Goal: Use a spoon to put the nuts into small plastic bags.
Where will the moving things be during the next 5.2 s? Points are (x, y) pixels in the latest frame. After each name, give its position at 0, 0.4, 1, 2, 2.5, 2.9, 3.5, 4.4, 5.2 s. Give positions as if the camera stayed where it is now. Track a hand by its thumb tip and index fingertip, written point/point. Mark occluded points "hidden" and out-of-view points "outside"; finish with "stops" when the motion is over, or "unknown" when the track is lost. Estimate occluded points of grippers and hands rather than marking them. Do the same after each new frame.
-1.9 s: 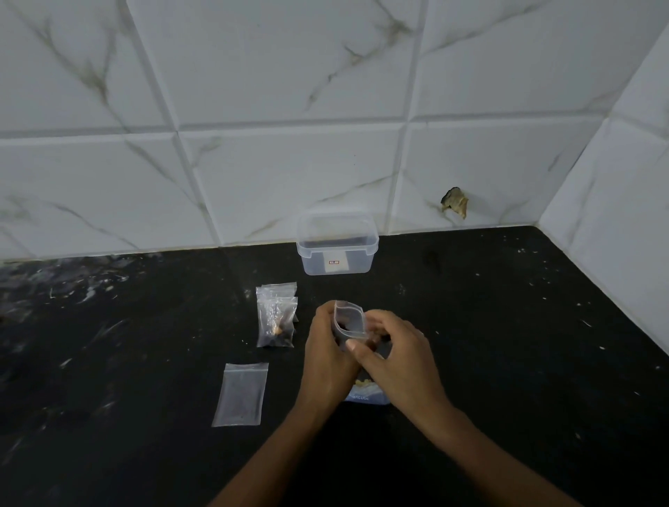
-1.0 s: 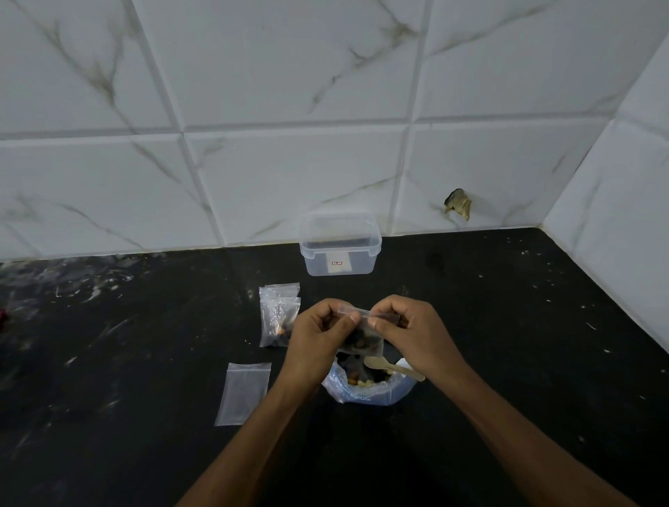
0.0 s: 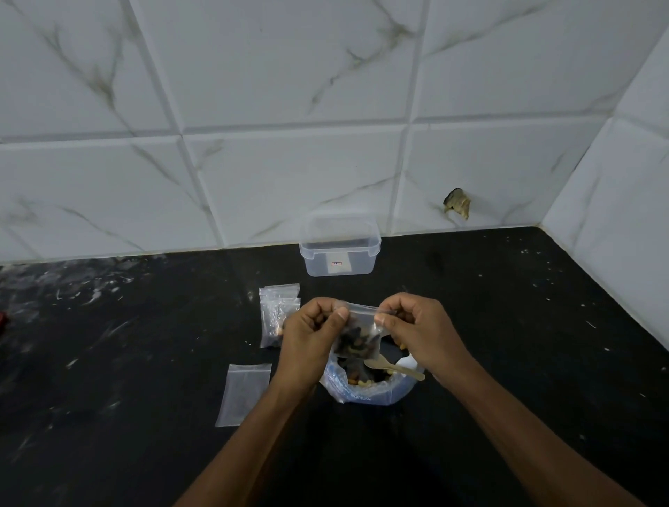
small clear zip bag: (358, 331) (360, 329) (351, 335) (269, 331) (270, 316) (267, 325) (272, 332) stops
small clear zip bag: (244, 394) (244, 394) (244, 394) (244, 394) (244, 394) (244, 394) (237, 402) (295, 368) (339, 356)
left hand: (343, 311)/(349, 311) (349, 313)/(355, 312) (332, 320)/(340, 324) (261, 334)/(274, 330) (265, 339)/(279, 330) (240, 348)/(244, 337) (224, 407)/(226, 402) (288, 349)/(292, 355) (330, 335)/(335, 347)
right hand: (376, 317)/(374, 320) (376, 314)/(373, 315) (375, 322)/(372, 324) (282, 344)/(285, 341) (280, 341)/(284, 336) (273, 344)/(288, 331) (254, 414)/(257, 406) (313, 340)/(308, 345) (350, 339)/(348, 348)

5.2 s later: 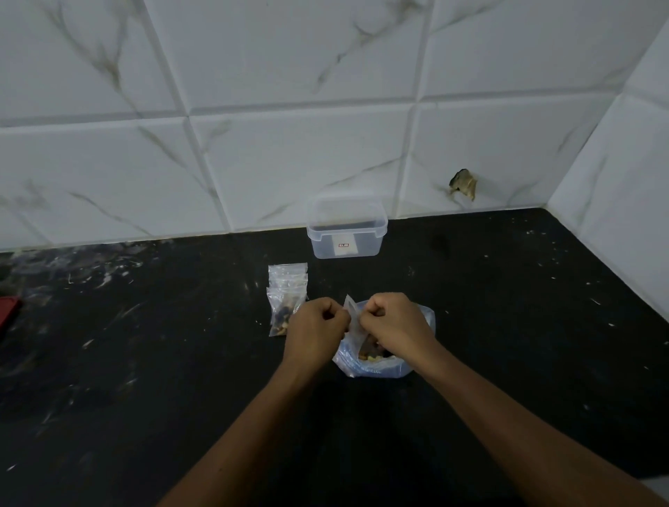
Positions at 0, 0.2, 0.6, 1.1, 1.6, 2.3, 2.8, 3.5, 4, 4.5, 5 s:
small clear zip bag: (353, 326) (359, 328) (368, 322) (339, 300) (330, 325) (346, 339) (344, 335) (346, 327) (349, 319) (362, 301) (345, 304)
wooden spoon: hidden hidden hidden (403, 342) (403, 319) (396, 338) (422, 320) (379, 340) (404, 320) (393, 291) (415, 287)
left hand: (342, 310)/(347, 321) (343, 310)/(342, 322) (397, 349)/(362, 277) (359, 308)/(343, 272) (348, 331)/(337, 301) (358, 347)/(355, 316) (357, 343)/(351, 312) (362, 334)/(357, 305) (366, 329)/(356, 298) (386, 306)/(365, 280) (366, 308)/(349, 287)
right hand: (362, 313)/(361, 321) (372, 308)/(379, 316) (375, 301)/(379, 308) (407, 323)/(421, 327) (418, 308)/(407, 310) (419, 326)/(407, 328) (436, 316)/(426, 314) (393, 340)/(382, 335) (430, 322)/(419, 320) (411, 292)/(398, 287) (438, 290)/(429, 281)

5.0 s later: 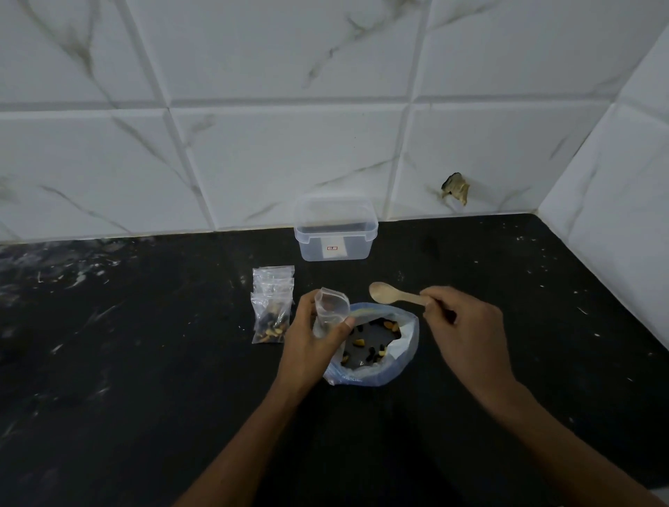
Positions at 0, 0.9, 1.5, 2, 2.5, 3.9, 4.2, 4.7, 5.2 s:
small clear zip bag: (330, 316) (331, 325) (325, 323) (345, 305) (340, 306) (322, 328) (338, 314) (348, 304) (323, 315)
wooden spoon: (405, 297) (364, 342) (386, 332) (376, 294) (381, 284) (391, 343) (395, 292) (368, 297) (406, 312)
left hand: (353, 319)/(335, 297) (351, 331)/(340, 305) (348, 329)/(333, 299) (365, 313)/(346, 282) (360, 312)/(342, 285) (342, 334)/(330, 308) (357, 321)/(341, 293) (370, 309)/(350, 284) (343, 319)/(331, 298)
right hand: (428, 303)/(419, 293) (376, 339)/(364, 340) (412, 338)/(401, 332) (401, 295)/(388, 288) (404, 299)/(394, 286) (418, 348)/(406, 343) (432, 293)/(418, 290) (386, 315)/(379, 305) (427, 315)/(418, 307)

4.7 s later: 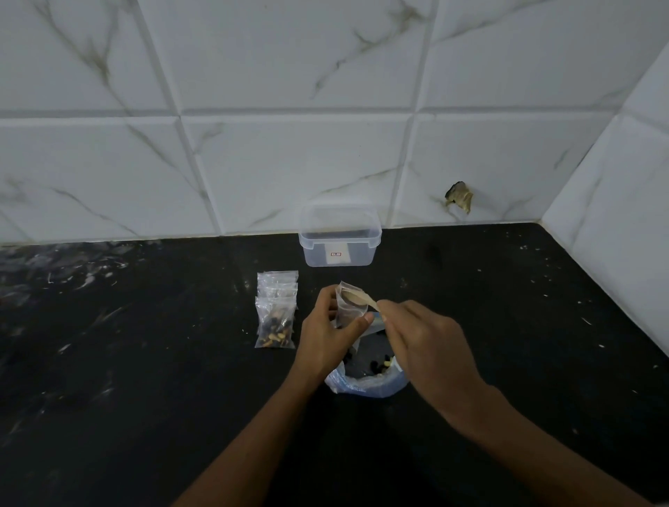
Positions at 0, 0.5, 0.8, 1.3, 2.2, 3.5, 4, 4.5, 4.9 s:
small clear zip bag: (350, 309) (325, 319) (321, 333) (333, 332) (340, 317) (331, 336) (339, 339) (333, 337) (331, 326)
wooden spoon: (370, 302) (407, 318) (390, 350) (370, 357) (392, 296) (388, 359) (368, 364) (372, 358) (391, 318)
left hand: (372, 315)/(353, 290) (345, 324)/(333, 303) (339, 337)/(331, 315) (349, 340)/(340, 315) (360, 325)/(345, 298) (354, 343)/(340, 317) (360, 348)/(346, 320) (356, 346)/(342, 317) (351, 333)/(338, 306)
right hand: (388, 321)/(381, 310) (429, 321)/(419, 313) (402, 355)/(392, 354) (383, 357)/(371, 357) (429, 300)/(413, 296) (400, 348)/(395, 361) (383, 363)/(373, 362) (395, 363)/(387, 357) (423, 326)/(410, 321)

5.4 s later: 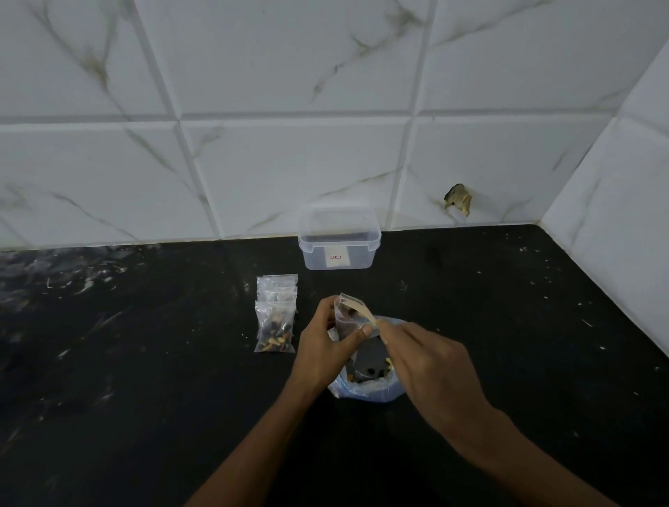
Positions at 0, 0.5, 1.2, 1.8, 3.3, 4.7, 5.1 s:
small clear zip bag: (350, 320) (322, 335) (325, 333) (343, 318) (325, 326) (356, 311) (354, 319)
wooden spoon: (369, 316) (402, 356) (367, 362) (393, 302) (385, 355) stops
left hand: (370, 327)/(355, 302) (343, 339)/(330, 318) (345, 341)/(336, 317) (362, 327)/(346, 300) (344, 330)/(329, 308) (335, 292)/(346, 293) (343, 301)/(347, 300)
right hand: (385, 356)/(381, 330) (413, 357)/(405, 361) (385, 363)/(375, 359) (426, 308)/(413, 303) (391, 343)/(389, 340) (374, 294)/(370, 293) (366, 300)/(362, 300)

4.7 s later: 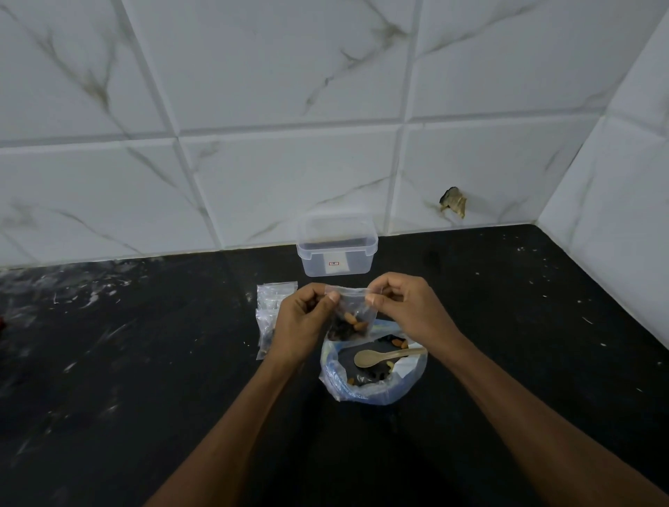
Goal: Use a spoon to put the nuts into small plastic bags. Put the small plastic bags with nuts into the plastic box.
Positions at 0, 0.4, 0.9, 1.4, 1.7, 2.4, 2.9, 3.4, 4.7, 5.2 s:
small clear zip bag: (349, 314) (349, 321) (348, 325) (331, 339) (294, 350) (268, 355) (270, 348) stops
wooden spoon: (389, 355) (389, 355) (389, 355) (389, 355) (389, 355) (389, 355) (389, 355) (380, 355) (367, 438) (373, 441)
left hand: (331, 297)/(342, 297) (339, 305)/(344, 305) (332, 310)/(338, 311) (308, 324)/(316, 325) (270, 334)/(275, 339) (250, 339)/(256, 341) (245, 338)/(253, 330) (308, 344)/(315, 340) (318, 349)/(322, 350) (327, 343)/(329, 352)
right hand: (370, 297)/(366, 296) (362, 304)/(359, 304) (357, 309)/(354, 309) (350, 323)/(348, 326) (312, 330)/(308, 334) (293, 338)/(284, 340) (303, 327)/(299, 322) (385, 341)/(383, 339) (378, 433)/(375, 428) (416, 334)/(430, 326)

